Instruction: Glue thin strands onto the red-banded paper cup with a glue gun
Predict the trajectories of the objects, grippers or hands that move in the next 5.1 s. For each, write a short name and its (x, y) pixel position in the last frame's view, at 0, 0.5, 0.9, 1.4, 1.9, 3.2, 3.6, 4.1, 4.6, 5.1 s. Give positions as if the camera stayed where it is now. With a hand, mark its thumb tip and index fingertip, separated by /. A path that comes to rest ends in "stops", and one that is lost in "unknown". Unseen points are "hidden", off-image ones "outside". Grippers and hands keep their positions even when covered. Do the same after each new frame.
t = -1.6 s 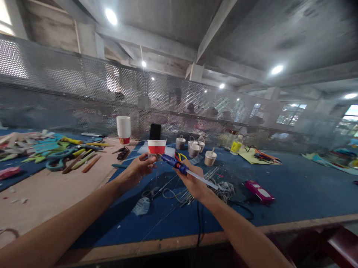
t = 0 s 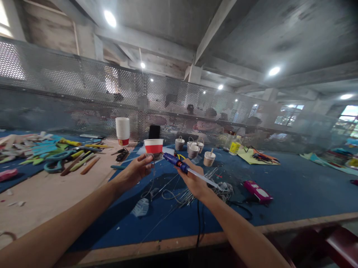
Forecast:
red-banded paper cup: (154, 149) (153, 148) (153, 147) (155, 149) (158, 152) (161, 155) (162, 154) stops
blue glue gun: (176, 162) (177, 161) (179, 159) (179, 162) (178, 173) (175, 174) stops
left hand: (155, 158)/(152, 157) (153, 158)/(153, 156) (153, 158)/(153, 155) (156, 159)/(153, 156) (159, 162)/(157, 158) (162, 163)/(161, 158) stops
right hand: (178, 168)/(181, 170) (179, 168)/(181, 169) (179, 164)/(181, 165) (179, 167)/(181, 172) (179, 171)/(184, 172) (171, 160)/(171, 163) stops

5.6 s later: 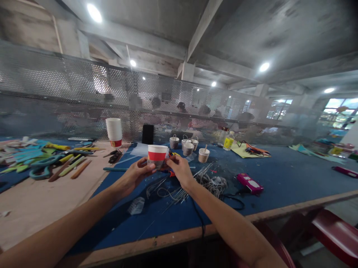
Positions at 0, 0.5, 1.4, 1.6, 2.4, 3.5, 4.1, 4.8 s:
red-banded paper cup: (157, 156) (157, 155) (158, 156) (158, 156) (158, 156) (146, 148) stops
blue glue gun: (170, 172) (170, 172) (170, 172) (170, 172) (170, 172) hidden (175, 166) (177, 150)
left hand: (156, 165)/(158, 158) (155, 164)/(159, 159) (157, 165)/(159, 161) (159, 166)/(158, 162) (157, 164)/(160, 161) (147, 154)/(151, 154) (148, 155)/(147, 159) (147, 158)/(148, 158)
right hand: (165, 159)/(167, 162) (165, 159)/(168, 161) (164, 160)/(166, 163) (163, 161)/(165, 164) (164, 160)/(166, 163) (161, 168)/(164, 171) (177, 172)/(182, 174) (174, 157)/(174, 160)

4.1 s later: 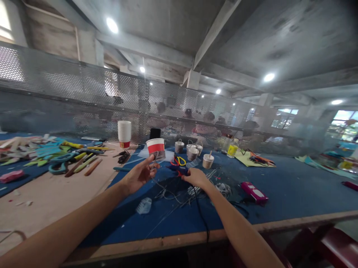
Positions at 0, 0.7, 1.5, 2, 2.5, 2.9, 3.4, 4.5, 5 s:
blue glue gun: (180, 170) (184, 153) (180, 162) (179, 164) (179, 164) (179, 164) (179, 163) stops
right hand: (181, 176)/(187, 178) (181, 161)/(180, 163) (175, 168)/(175, 166) (174, 169)/(177, 169) (176, 168)/(181, 170) (176, 168)/(181, 170) (177, 167)/(182, 170) stops

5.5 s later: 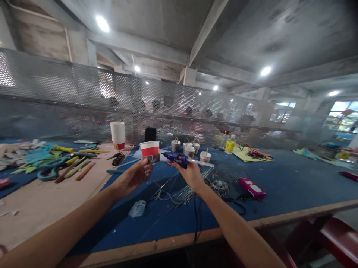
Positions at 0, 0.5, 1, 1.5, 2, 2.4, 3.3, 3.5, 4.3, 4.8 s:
red-banded paper cup: (150, 152) (149, 151) (150, 152) (150, 152) (152, 153) (155, 155) (158, 158) stops
blue glue gun: (177, 159) (173, 167) (168, 175) stops
thin grey strand: hidden hidden hidden (158, 172) (168, 164) (168, 161) (170, 163) stops
left hand: (148, 161)/(150, 160) (149, 160)/(150, 160) (151, 160)/(155, 157) (152, 161)/(155, 156) (152, 161)/(157, 158) (152, 162)/(160, 159) (153, 167)/(162, 163) (154, 168)/(162, 164) (156, 168)/(162, 166) (157, 167)/(161, 162)
right hand: (174, 163)/(176, 163) (173, 172)/(174, 176) (170, 172)/(176, 172) (155, 168)/(157, 171) (169, 159)/(169, 164) (171, 158)/(171, 163) (169, 161)/(170, 166) stops

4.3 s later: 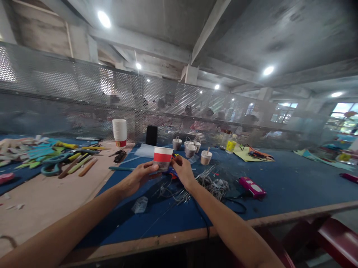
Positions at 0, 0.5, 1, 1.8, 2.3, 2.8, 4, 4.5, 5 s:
red-banded paper cup: (163, 158) (162, 157) (159, 158) (159, 157) (150, 151) (149, 149) (150, 150) (152, 151) (153, 152)
blue glue gun: (172, 173) (172, 173) (172, 173) (172, 173) (172, 173) (172, 173) (179, 152) (179, 157) (177, 162)
thin grey strand: (172, 162) (172, 162) (168, 162) (168, 161) (158, 175) hidden hidden hidden hidden
left hand: (159, 166)/(164, 164) (160, 164)/(163, 160) (163, 166)/(163, 160) (159, 164)/(164, 160) (151, 157)/(156, 155) (150, 156)/(153, 155) (152, 158)/(152, 156) (155, 160)/(155, 157) (156, 161)/(156, 158)
right hand: (171, 160)/(173, 165) (172, 160)/(173, 163) (169, 161)/(170, 166) (170, 160)/(169, 164) (159, 171)/(158, 178) (172, 163)/(175, 169) (180, 159)/(182, 161) (174, 165)/(175, 168) (172, 168)/(174, 167)

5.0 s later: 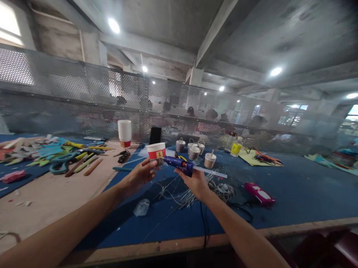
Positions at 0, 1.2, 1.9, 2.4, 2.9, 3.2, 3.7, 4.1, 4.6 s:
blue glue gun: (180, 165) (180, 165) (180, 164) (181, 164) (182, 162) (182, 162) (187, 155) (180, 167) (177, 173)
right hand: (175, 170)/(177, 169) (178, 169)/(182, 171) (179, 168)/(182, 168) (180, 168)/(183, 166) (180, 168)/(183, 165) (181, 167)/(183, 163) (185, 159)/(187, 164) (180, 171)/(185, 176) (179, 170)/(182, 170)

